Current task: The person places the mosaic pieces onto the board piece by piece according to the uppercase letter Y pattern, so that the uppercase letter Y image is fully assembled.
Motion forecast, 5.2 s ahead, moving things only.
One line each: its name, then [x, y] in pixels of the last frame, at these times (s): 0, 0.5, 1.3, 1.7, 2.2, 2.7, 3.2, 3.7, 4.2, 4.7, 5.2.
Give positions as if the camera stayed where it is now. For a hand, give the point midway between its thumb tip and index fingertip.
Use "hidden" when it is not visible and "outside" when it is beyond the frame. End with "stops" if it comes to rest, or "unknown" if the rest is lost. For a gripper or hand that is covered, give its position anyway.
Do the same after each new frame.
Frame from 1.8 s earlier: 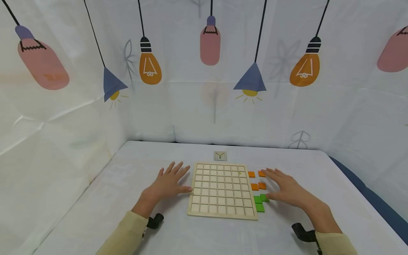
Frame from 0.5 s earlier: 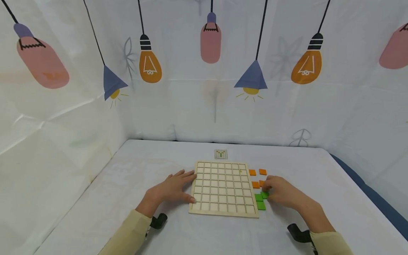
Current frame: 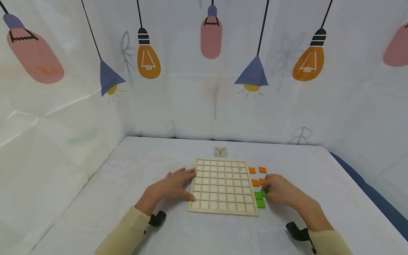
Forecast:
green square mosaic tile: [264, 193] [264, 190] [250, 183] [238, 180] [227, 185] [223, 193] stops
right hand: [267, 198] [266, 194] [252, 187] [240, 185] [229, 191] [224, 199] [223, 202] [224, 203] [224, 202] [225, 202] [233, 195]

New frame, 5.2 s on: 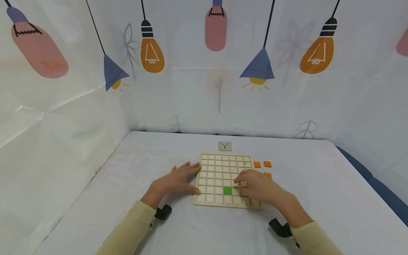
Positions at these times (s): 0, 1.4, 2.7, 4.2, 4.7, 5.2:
green square mosaic tile: hidden [263, 190] [262, 186] [263, 185] [254, 183] [246, 179]
right hand: [238, 190] [263, 192] [265, 192] [267, 189] [258, 187] [248, 183]

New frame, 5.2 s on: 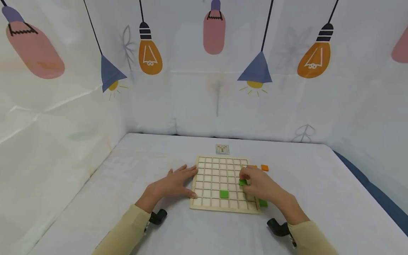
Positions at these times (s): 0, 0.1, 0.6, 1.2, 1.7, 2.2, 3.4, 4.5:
green square mosaic tile: [243, 183] [241, 182] [233, 182] [228, 184] [226, 184] stops
right hand: [245, 187] [242, 187] [234, 187] [229, 189] [226, 189] [224, 189] [227, 191] [248, 190]

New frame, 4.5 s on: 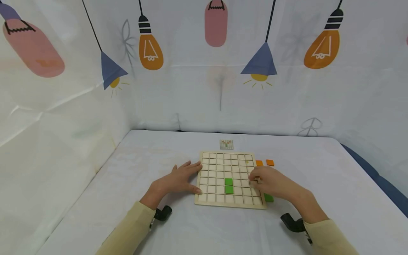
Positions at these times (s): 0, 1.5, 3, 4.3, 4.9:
green square mosaic tile: [269, 198] [266, 193] [267, 193] [255, 182] [246, 179]
right hand: [254, 186] [268, 196] [273, 197] [262, 186] [249, 184]

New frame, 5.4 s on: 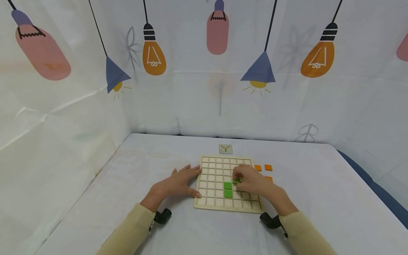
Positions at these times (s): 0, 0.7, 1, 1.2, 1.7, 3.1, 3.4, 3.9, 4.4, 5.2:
green square mosaic tile: [237, 182] [229, 180] stops
right hand: [239, 185] [230, 183] [228, 183] [229, 183] [230, 183] [257, 179] [260, 183] [264, 185] stops

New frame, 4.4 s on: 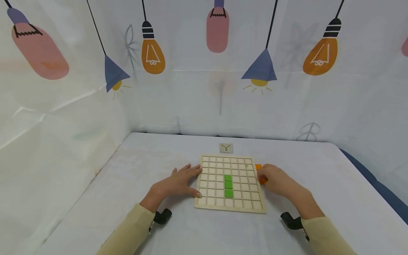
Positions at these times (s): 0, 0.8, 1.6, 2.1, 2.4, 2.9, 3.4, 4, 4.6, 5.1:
orange square mosaic tile: [263, 180] [263, 180] [246, 170] [235, 167] [231, 166] [223, 166] [217, 165] [212, 165] stops
right hand: [264, 185] [267, 185] [250, 175] [238, 172] [233, 171] [225, 169] [219, 167] [213, 167] [215, 168] [216, 169]

